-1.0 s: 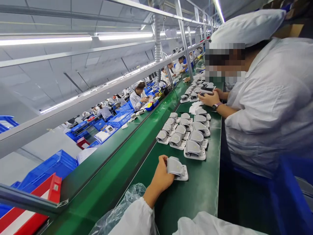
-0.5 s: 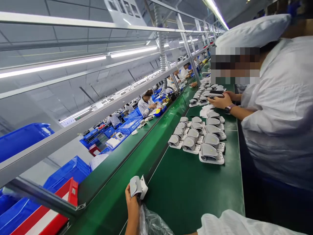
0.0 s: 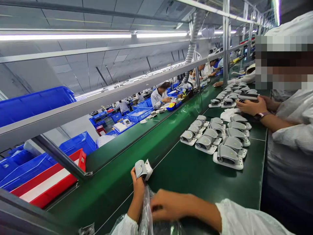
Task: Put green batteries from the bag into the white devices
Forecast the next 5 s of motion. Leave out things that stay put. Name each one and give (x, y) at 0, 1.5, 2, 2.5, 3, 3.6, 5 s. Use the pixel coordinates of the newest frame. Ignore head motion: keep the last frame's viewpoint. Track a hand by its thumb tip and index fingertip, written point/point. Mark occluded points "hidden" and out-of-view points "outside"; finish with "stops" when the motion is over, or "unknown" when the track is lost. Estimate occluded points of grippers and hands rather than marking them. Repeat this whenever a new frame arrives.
white plastic device: (143, 170) (154, 175) stops
green battery: hidden (160, 180) (160, 182) (160, 181) (159, 179) (161, 171) (160, 182)
left hand: (143, 169)/(137, 166) (156, 171)/(149, 164) stops

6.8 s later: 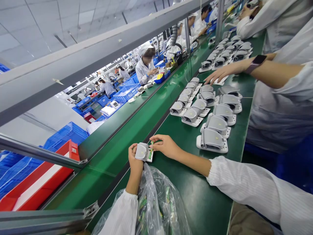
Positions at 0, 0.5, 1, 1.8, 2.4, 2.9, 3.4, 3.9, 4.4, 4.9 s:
white plastic device: (144, 152) (143, 152) (144, 153) (145, 153) (143, 150) (143, 151) (148, 140) (162, 128) (142, 146) (142, 148)
green battery: (150, 154) (150, 155) hidden hidden (150, 150) (150, 152) (149, 151) (148, 150) stops
left hand: (143, 147)/(137, 144) (143, 147)/(136, 145) (145, 148)/(136, 145) (145, 148)/(137, 144) (145, 148)/(136, 144) (146, 149)/(134, 143) (146, 146)/(135, 140) (145, 147)/(143, 143) (135, 148)/(139, 142) (134, 146)/(139, 145)
right hand: (149, 147)/(150, 140) (150, 150)/(149, 150) (151, 156)/(150, 157) (148, 161)/(150, 158) (148, 156)/(148, 141) (147, 148)/(145, 144) (151, 137)/(151, 136) (159, 131)/(159, 131) (148, 143)/(147, 144) (146, 153)/(147, 148)

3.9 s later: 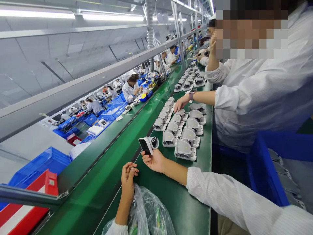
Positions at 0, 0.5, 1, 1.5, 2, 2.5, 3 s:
white plastic device: (148, 145) (130, 166) (131, 168) stops
green battery: (137, 169) (136, 168) (136, 167) (137, 169) (137, 172) (139, 162) hidden
left hand: (133, 166)/(131, 162) (123, 169)/(128, 162) (122, 167)/(128, 165) (132, 169)/(127, 165) stops
right hand: (145, 148)/(145, 149) (136, 162)/(135, 164) (134, 173)/(135, 168) (137, 179)/(138, 169) (138, 174)/(139, 172) (138, 167)/(141, 167) (138, 170)/(139, 174)

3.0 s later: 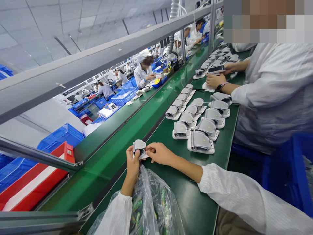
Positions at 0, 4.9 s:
white plastic device: (140, 149) (181, 126)
left hand: (138, 149)/(133, 146) (178, 136)/(172, 120)

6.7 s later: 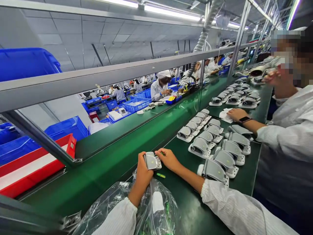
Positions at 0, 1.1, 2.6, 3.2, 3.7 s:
green battery: (161, 175) (158, 177) (160, 167) (161, 163) hidden
right hand: (156, 150)/(157, 156) (162, 175)/(159, 176) (163, 165)/(159, 169) (159, 165)/(161, 166) (162, 169)/(159, 172)

